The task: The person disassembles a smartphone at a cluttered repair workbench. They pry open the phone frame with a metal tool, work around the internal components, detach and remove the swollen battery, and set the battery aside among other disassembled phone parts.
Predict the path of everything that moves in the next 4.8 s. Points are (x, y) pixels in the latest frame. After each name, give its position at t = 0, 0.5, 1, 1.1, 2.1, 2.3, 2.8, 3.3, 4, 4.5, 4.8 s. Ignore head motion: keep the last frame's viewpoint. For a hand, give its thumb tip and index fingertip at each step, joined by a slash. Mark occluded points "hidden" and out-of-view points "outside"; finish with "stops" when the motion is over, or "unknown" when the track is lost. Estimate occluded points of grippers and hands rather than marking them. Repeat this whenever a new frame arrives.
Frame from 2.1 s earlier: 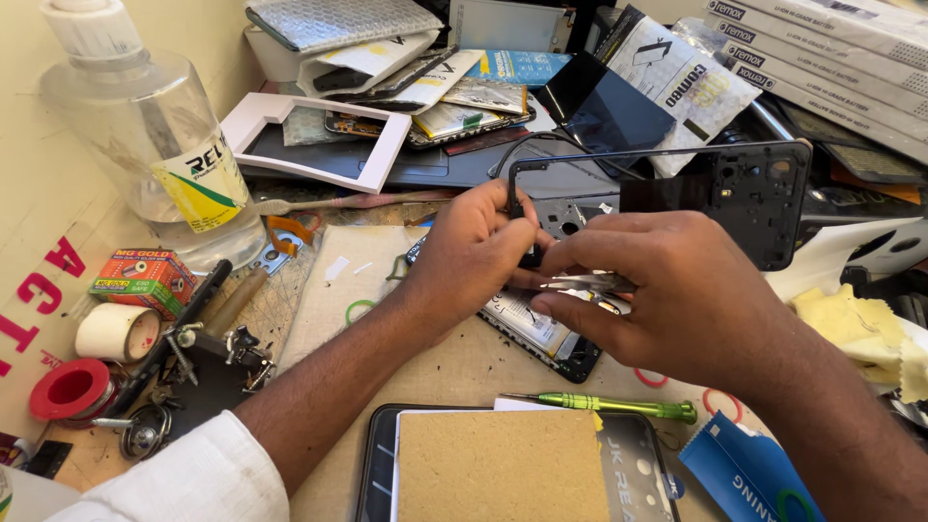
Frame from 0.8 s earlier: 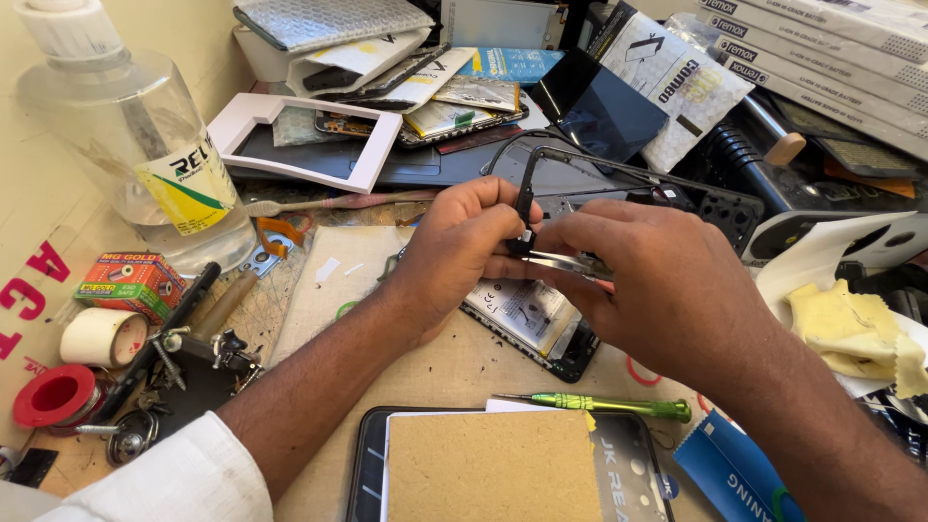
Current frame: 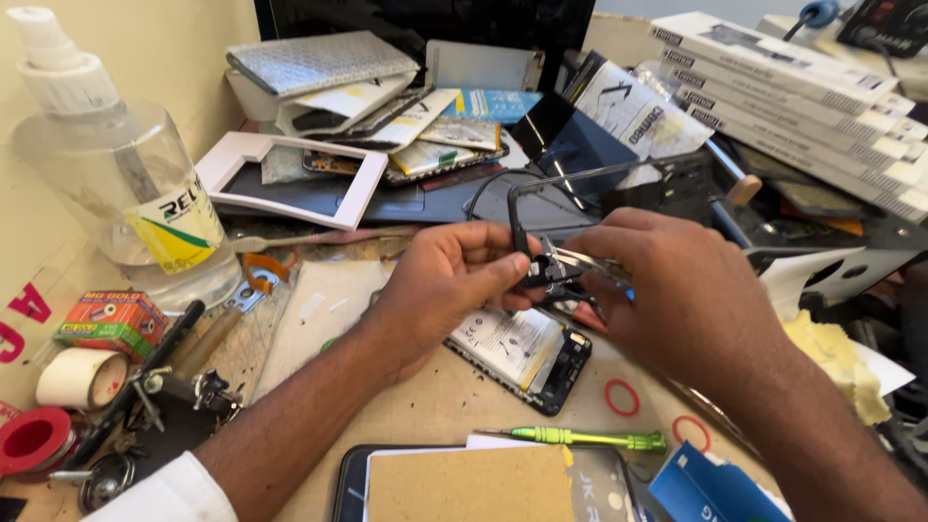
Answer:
black phone mid-frame: (616, 210) (574, 200) (512, 219) (512, 220) (553, 198) (551, 196) (542, 208) (537, 207) (538, 207) (534, 209) (522, 212)
metal tweezers: (606, 270) (562, 286) (559, 296) (561, 297) (570, 299) (568, 296) (558, 302) (558, 304) (557, 302) (555, 299) (549, 290)
left hand: (521, 264)/(538, 253) (482, 288)/(491, 254) (476, 285)/(478, 247) (472, 283)/(477, 248) (477, 264)/(483, 243) (479, 262)/(484, 243) (475, 269)/(481, 248) (476, 268)/(480, 245) (478, 267)/(482, 244) (482, 264)/(487, 243) (477, 255)/(482, 238)
right hand: (585, 293)/(575, 255) (523, 301)/(529, 249) (520, 310)/(523, 273) (524, 314)/(523, 283) (535, 316)/(529, 280) (539, 314)/(532, 280) (522, 319)/(522, 284) (528, 316)/(525, 287) (529, 313)/(528, 286) (527, 309)/(526, 281) (525, 305)/(540, 276)

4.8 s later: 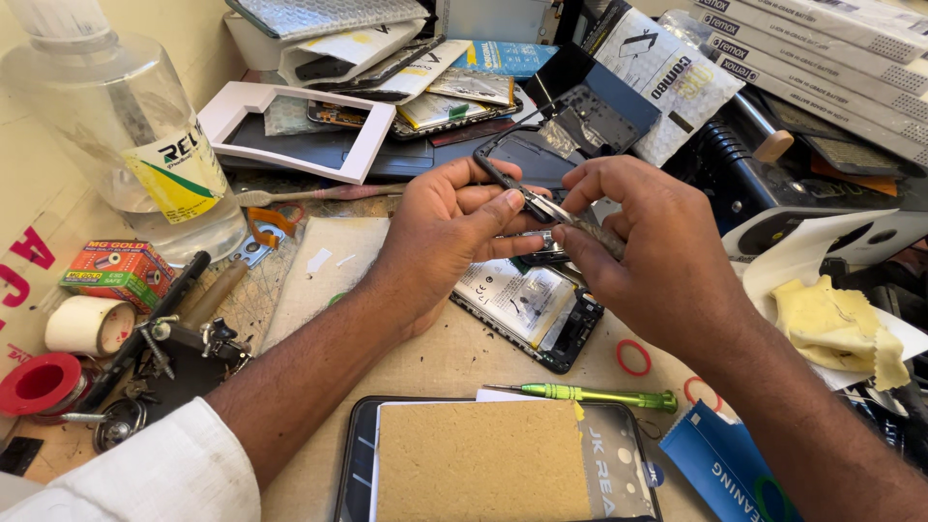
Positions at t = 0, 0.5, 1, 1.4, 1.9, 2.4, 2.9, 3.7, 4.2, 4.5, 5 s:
black phone mid-frame: (560, 151) (553, 150) (549, 145) (560, 114) (563, 99) (568, 119) (568, 120) (559, 150) (573, 140) (566, 140) (567, 98)
metal tweezers: (584, 228) (596, 226) (594, 222) (583, 210) (585, 211) (581, 223) (583, 221) (577, 204) (578, 211) (581, 213) (572, 218)
left hand: (514, 194)/(517, 179) (515, 188)/(516, 172) (511, 189)/(515, 173) (510, 182)/(511, 167) (508, 178)/(509, 161) (512, 189)/(517, 173) (512, 184)/(516, 170) (531, 204)/(538, 184) (527, 202)/(535, 186) (522, 194)/(527, 175) (513, 180)/(515, 163)
right hand: (561, 243)/(577, 214) (560, 228)/(574, 207) (563, 217)/(564, 205) (569, 202)/(567, 195) (569, 207)/(567, 209) (554, 225)/(570, 228) (552, 219)/(564, 205) (556, 219)/(566, 208) (557, 221)/(575, 224) (553, 217)/(571, 220) (551, 224)/(564, 224)

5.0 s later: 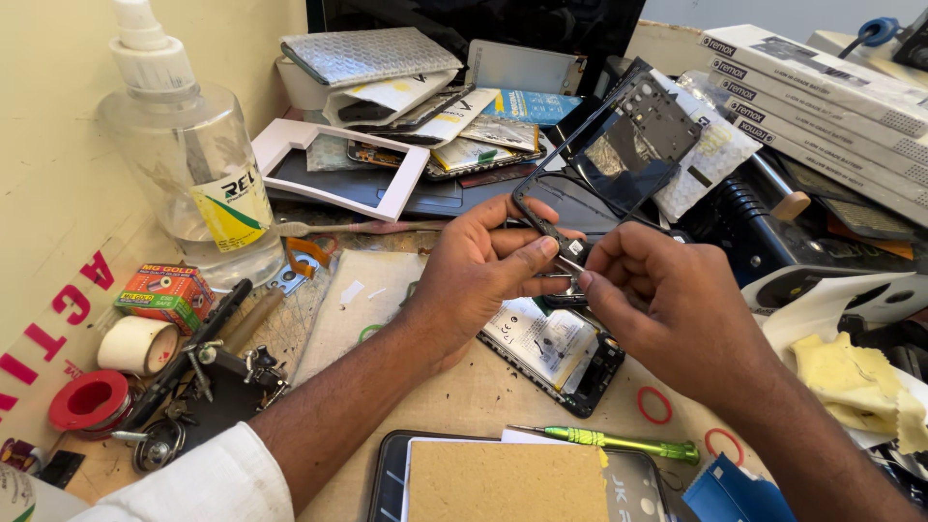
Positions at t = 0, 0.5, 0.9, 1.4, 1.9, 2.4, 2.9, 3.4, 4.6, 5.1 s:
black phone mid-frame: (606, 167) (604, 173) (601, 179) (617, 168) (610, 164) (592, 171) (575, 178) (582, 175) (619, 196) (619, 175)
metal tweezers: (606, 281) (612, 284) (615, 284) (626, 284) (617, 287) (599, 283) (588, 279) (596, 270) (621, 291) (623, 285)
left hand: (549, 241)/(551, 223) (551, 239)/(553, 222) (549, 243)/(552, 227) (553, 244)/(554, 227) (558, 257)/(569, 236) (557, 259)/(564, 240) (554, 256)/(560, 238) (556, 252)/(563, 234) (563, 278)/(580, 259) (565, 267)/(579, 246)

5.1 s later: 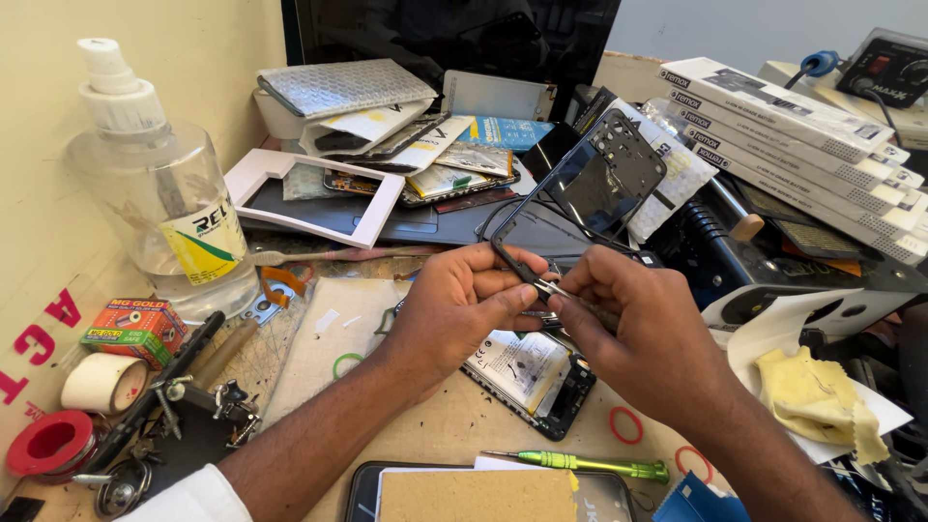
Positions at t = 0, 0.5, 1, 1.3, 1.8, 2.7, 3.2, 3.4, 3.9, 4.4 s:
metal tweezers: (584, 306) (592, 311) (595, 315) (596, 310) (585, 316) (573, 307) (597, 315) (594, 313) (573, 313) (558, 300)

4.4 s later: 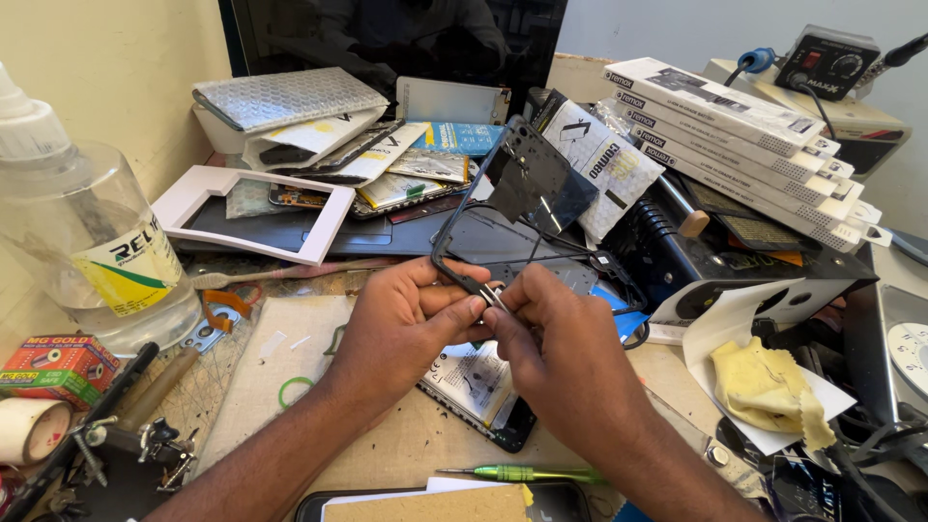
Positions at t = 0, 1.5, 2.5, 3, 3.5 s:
black phone mid-frame: (505, 210) (495, 270) (489, 270) (504, 284) (500, 289)
metal tweezers: (506, 310) outside (564, 328) (583, 355) (575, 424)
left hand: (474, 302)/(486, 280) (492, 322)/(498, 302) (481, 307)/(485, 304) (470, 312)/(466, 318) (470, 312)/(471, 307)
right hand: (495, 321)/(510, 317) outside (517, 341)/(521, 322) (519, 377)/(544, 379) (707, 244)/(688, 287)

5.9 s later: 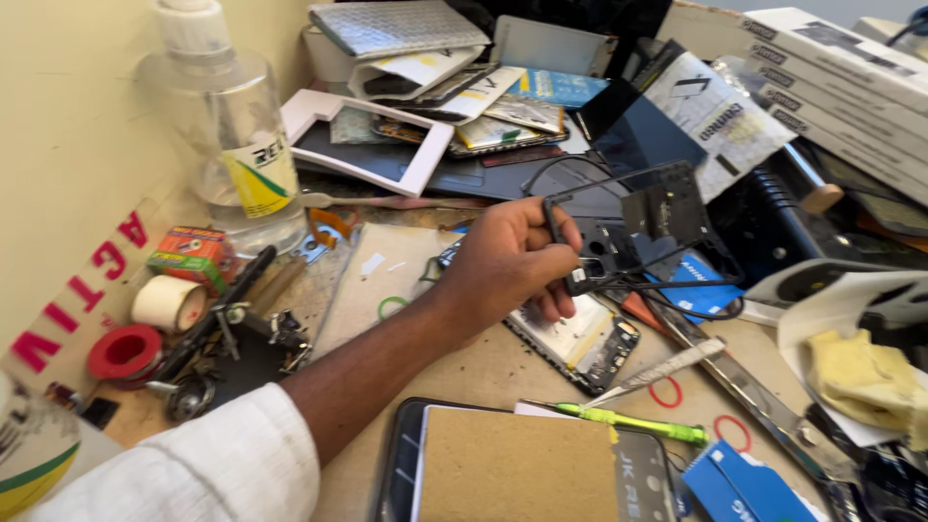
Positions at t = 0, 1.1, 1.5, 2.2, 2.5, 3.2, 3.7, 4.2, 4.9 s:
black phone mid-frame: (629, 229) (642, 226) (704, 171) (709, 150) (691, 157) (627, 200) (580, 269) (543, 240) (551, 226)
metal tweezers: (660, 371) (660, 371) (660, 371) (660, 371) (660, 371) (660, 371) (660, 371) (630, 383) (722, 269)
left hand: (573, 255)/(574, 248) (573, 268)/(575, 260) (588, 273)/(591, 256) (592, 272)/(598, 255) (595, 286)/(604, 261) (576, 215)/(600, 249) (556, 201)/(577, 197) (511, 170)/(549, 177) (507, 160)/(560, 192)
right hand: outside outside (727, 304)/(737, 288) (665, 253)/(640, 257) (676, 248)/(648, 264) (683, 266)/(643, 249) (667, 282)/(648, 267) (657, 413)/(655, 387) (684, 293)/(693, 262)

